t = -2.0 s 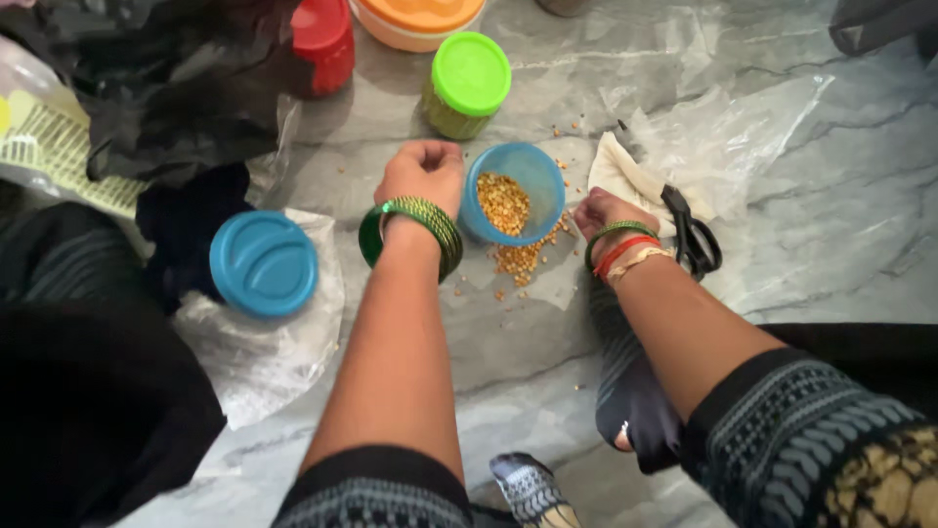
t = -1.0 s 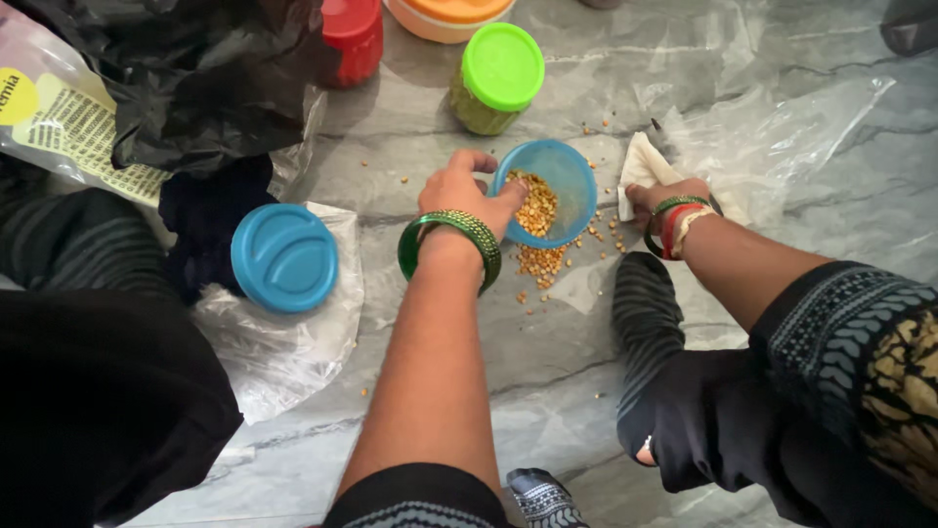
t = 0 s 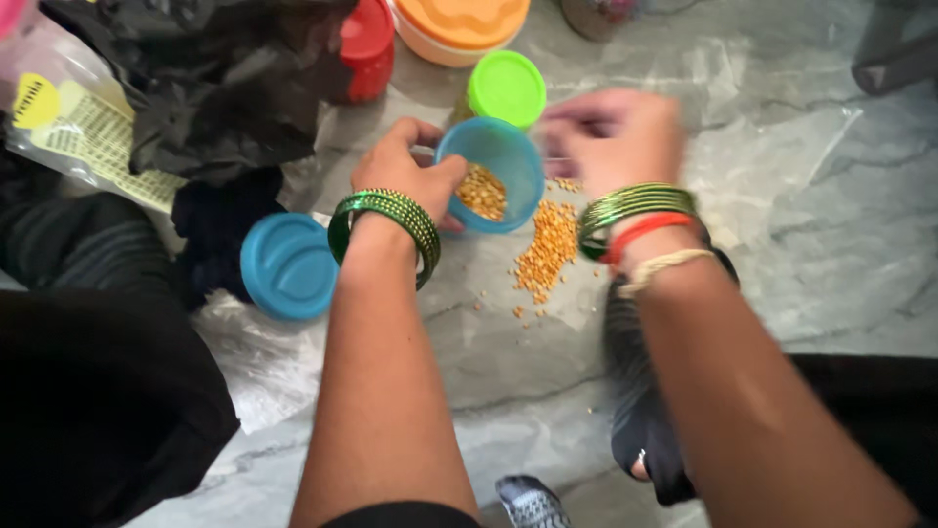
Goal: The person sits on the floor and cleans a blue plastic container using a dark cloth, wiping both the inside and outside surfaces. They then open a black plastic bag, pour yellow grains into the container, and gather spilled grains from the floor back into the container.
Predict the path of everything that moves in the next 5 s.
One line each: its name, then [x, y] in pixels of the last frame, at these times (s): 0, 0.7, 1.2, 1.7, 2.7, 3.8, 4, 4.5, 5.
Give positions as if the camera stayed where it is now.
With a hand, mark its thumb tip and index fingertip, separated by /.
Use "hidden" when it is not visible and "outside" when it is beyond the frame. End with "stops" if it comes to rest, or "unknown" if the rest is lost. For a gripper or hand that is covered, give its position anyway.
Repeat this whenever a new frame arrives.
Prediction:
blue plastic container: [490, 175] [494, 174] [506, 179] [507, 185] [479, 173] [495, 166] [487, 158] stops
pile of yellow grains: [548, 249] [548, 250] [543, 247] [543, 247] [547, 230] [550, 245] [549, 227] [555, 234] [554, 244]
left hand: [461, 163]/[442, 138] [468, 167]/[451, 144] [481, 172]/[469, 147] [479, 176]/[469, 152] [446, 172]/[432, 146] [459, 155]/[445, 133] [457, 149]/[441, 125] [457, 151]/[443, 128] [450, 153]/[437, 133]
right hand: [560, 130]/[558, 121] [557, 227]/[563, 217] [564, 169]/[555, 156] [590, 154]/[586, 143] [581, 172]/[571, 164] [569, 206]/[553, 184] [595, 203]/[582, 177] [616, 258]/[623, 231] [596, 247]/[601, 219]

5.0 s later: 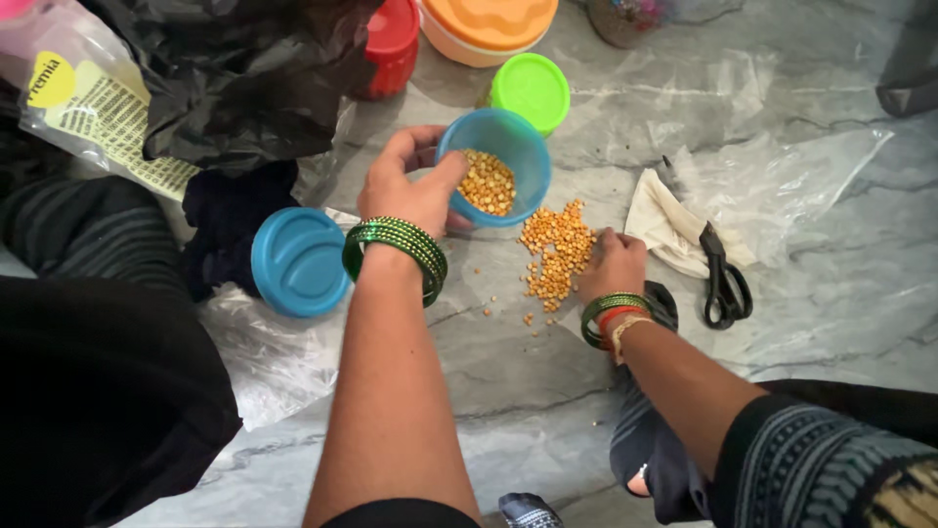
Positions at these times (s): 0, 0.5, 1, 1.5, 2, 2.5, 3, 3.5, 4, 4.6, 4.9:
blue plastic container: [492, 166] [487, 172] [492, 173] [483, 197] [518, 217] [445, 337] [396, 144] [401, 185] [422, 180] [413, 168] [416, 165]
pile of yellow grains: [558, 251] [543, 242] [543, 238] [541, 225] stops
left hand: [460, 155]/[447, 135] [462, 157]/[447, 135] [461, 159]/[447, 137] [455, 183]/[444, 158] [488, 196]/[485, 168] [428, 288]/[436, 277] [344, 132]/[344, 103] [358, 157]/[360, 131] [382, 157]/[382, 129] [368, 147]/[366, 117] [370, 140]/[369, 113]
right hand: [597, 256]/[603, 228] [537, 236]/[552, 200] [548, 277]/[555, 229] [574, 221]/[572, 215] [558, 183]/[550, 169] [425, 199]/[391, 174] [459, 228]/[448, 216] [496, 173]/[505, 163] [520, 194]/[518, 198] [375, 352]/[379, 340] [372, 375]/[376, 367]

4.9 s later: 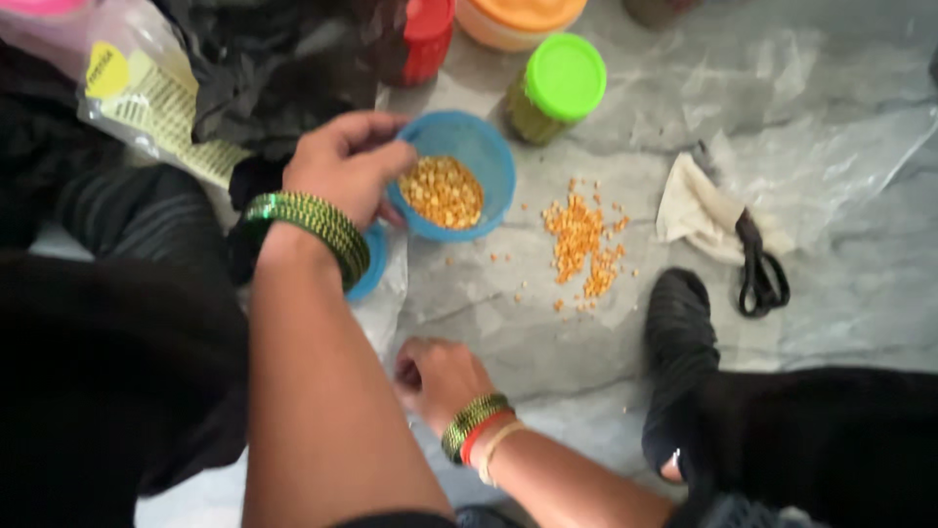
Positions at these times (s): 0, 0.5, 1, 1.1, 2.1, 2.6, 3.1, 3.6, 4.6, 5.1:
blue plastic container: [451, 175] [450, 189] [453, 187] [450, 188] [460, 179] [466, 180] [522, 160] stops
left hand: [409, 150]/[408, 122] [407, 165]/[404, 139] [411, 165]/[405, 138] [410, 164]/[405, 135] [424, 156]/[419, 133] [434, 156]/[429, 126] [467, 162]/[452, 143] [449, 276]/[436, 269] [477, 246]/[465, 240] [480, 255]/[464, 241]
right hand: [399, 382]/[404, 374] [453, 368]/[459, 364] [519, 294]/[528, 294] [518, 296]/[529, 295] [518, 306]/[526, 304] [545, 222]/[553, 231] [564, 189]/[573, 208] [494, 270]/[509, 264] [493, 265]/[503, 265] [562, 148]/[568, 153]

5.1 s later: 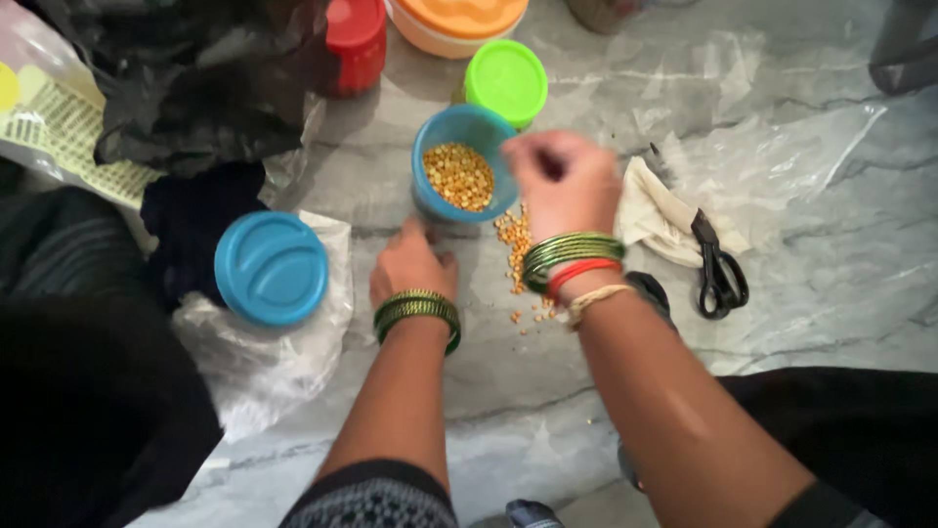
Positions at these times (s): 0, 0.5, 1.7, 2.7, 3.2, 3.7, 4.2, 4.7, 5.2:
left hand: [446, 254]/[430, 240] [447, 250]/[448, 245] [435, 244]/[426, 241] [425, 247]/[416, 248] [479, 132]/[467, 123] [422, 133]/[415, 113] [393, 139]/[384, 117] [387, 160]/[373, 141] [381, 154]/[367, 135]
right hand: [517, 145]/[525, 150] [601, 440]/[600, 443] [563, 332]/[568, 335] [530, 331]/[541, 333] [522, 332]/[532, 334] [545, 323]/[551, 332] [573, 153]/[574, 148] [602, 283]/[606, 266] [586, 289]/[602, 289]

